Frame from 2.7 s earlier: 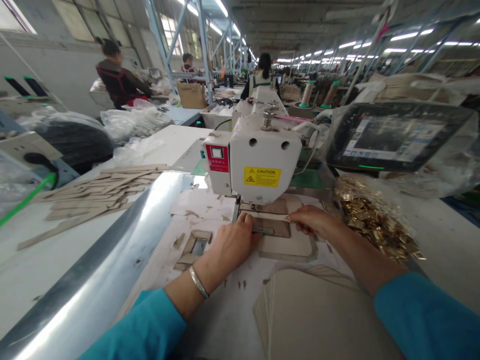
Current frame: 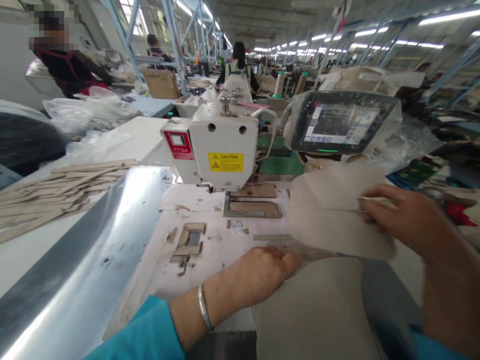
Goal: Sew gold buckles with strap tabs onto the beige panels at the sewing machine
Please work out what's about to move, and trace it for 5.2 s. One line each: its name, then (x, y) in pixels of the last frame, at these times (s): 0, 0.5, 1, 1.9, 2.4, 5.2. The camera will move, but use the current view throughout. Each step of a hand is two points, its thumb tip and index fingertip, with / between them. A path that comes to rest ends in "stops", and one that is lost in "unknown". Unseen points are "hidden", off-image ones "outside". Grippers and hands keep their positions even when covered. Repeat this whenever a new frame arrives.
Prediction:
beige panel: (315, 312) (319, 301) (291, 260) (262, 215) (260, 215) (266, 210)
left hand: (282, 270)/(286, 274) (281, 270)/(280, 257) (284, 281)/(282, 257) (264, 259)/(254, 234) (263, 253)/(256, 239) unknown
right hand: (344, 199)/(342, 201) (362, 280)/(354, 274) unknown

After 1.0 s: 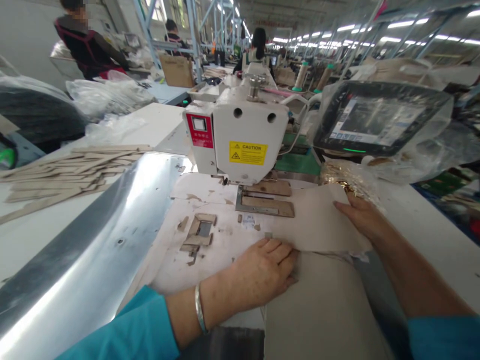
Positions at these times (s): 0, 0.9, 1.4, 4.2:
beige panel: (304, 258) (274, 212) (273, 212) (280, 208)
left hand: (296, 284)/(294, 259) (275, 258)/(265, 232) (274, 252)/(267, 236) unknown

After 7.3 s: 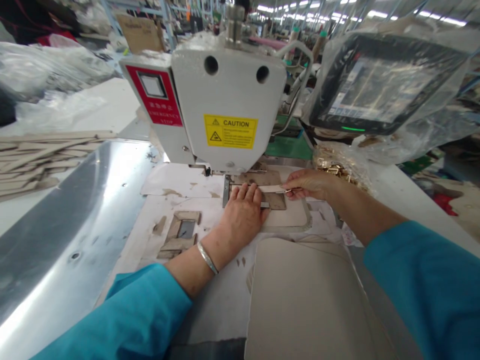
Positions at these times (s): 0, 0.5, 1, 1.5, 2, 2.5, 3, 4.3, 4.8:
beige panel: (276, 212) (278, 212) (280, 212) (275, 213) (264, 212) (236, 212) (230, 208) (270, 200) (359, 202)
beige strap tab: (270, 188) (269, 189) (260, 190) (257, 190) (251, 189) (225, 188) (218, 183) (258, 186) (345, 196)
gold buckle: (289, 191) (285, 190) (284, 191) (284, 191) (275, 191) (250, 188) (244, 184) (286, 190) (385, 193)
left hand: (267, 209)/(260, 190) (266, 209)/(260, 190) (276, 211)/(270, 193) (245, 212)/(243, 195) (233, 202)/(225, 193) (206, 202)/(196, 195) (202, 198)/(190, 188) (286, 269)/(280, 250) (297, 271)/(298, 274)
right hand: (280, 189)/(288, 185) (279, 192)/(285, 191) (280, 190)/(284, 191) (283, 190)/(287, 193) (275, 190)/(279, 193) (250, 190)/(252, 192) (242, 185)/(244, 188) (285, 188)/(286, 189) (360, 190)/(356, 193)

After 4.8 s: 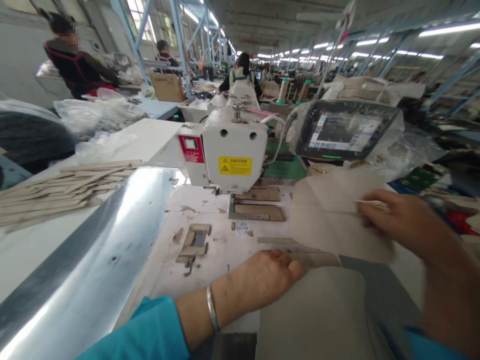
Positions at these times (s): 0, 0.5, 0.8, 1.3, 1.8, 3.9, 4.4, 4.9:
beige panel: (315, 315) (327, 308) (342, 239) (268, 218) stops
left hand: (291, 274)/(292, 276) (285, 272)/(287, 265) (286, 299)/(281, 291) (273, 267)/(261, 239) (270, 265)/(255, 236) (181, 230)/(180, 230) unknown
right hand: (341, 205)/(339, 208) (379, 302)/(374, 297) (360, 224)/(356, 227) (288, 201)/(286, 203) (286, 201)/(284, 203) unknown

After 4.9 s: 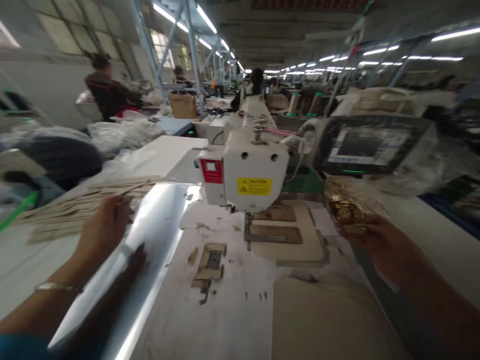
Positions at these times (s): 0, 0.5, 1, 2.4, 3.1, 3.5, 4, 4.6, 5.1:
beige panel: (289, 240) (289, 240) (299, 249) (300, 245) (299, 247) (297, 247) stops
beige strap tab: (137, 198) (290, 235) (294, 225) (289, 224) (291, 223) (290, 223) (290, 224) (280, 224) (278, 223)
gold buckle: (353, 230) (300, 240) (299, 227) (301, 225) (306, 226) (305, 226) stops
left hand: (136, 206)/(136, 201) (279, 246)/(284, 242) (293, 239)/(293, 222) (291, 243)/(284, 221) (291, 243)/(284, 220) (291, 243)/(284, 220) (290, 242)/(284, 221) (281, 244)/(275, 227) (264, 241)/(259, 226)
right hand: (360, 220)/(349, 226) (299, 239)/(291, 237) (297, 230)/(296, 236) (297, 224)/(303, 225) (297, 222)/(305, 220) (299, 223)/(305, 220) (297, 225)/(304, 223) (299, 224)/(304, 226) (298, 225)/(304, 227)

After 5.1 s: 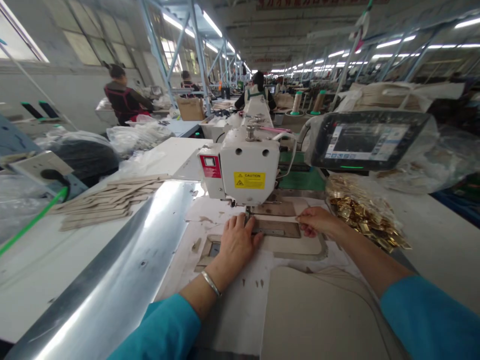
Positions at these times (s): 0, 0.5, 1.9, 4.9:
beige panel: (289, 240) (277, 239) (272, 235) hidden
beige panel: (321, 316) (321, 316) (321, 316) (292, 234)
beige strap tab: (275, 218) (265, 218) (262, 214) hidden
gold buckle: (298, 219) (287, 218) (284, 214) hidden
left hand: (260, 234)/(255, 220) (249, 233)/(244, 219) (241, 236)/(239, 217) (295, 292)/(284, 257)
right hand: (294, 220)/(300, 222) (286, 218)/(289, 223) (282, 215)/(285, 216) (310, 218)/(309, 216)

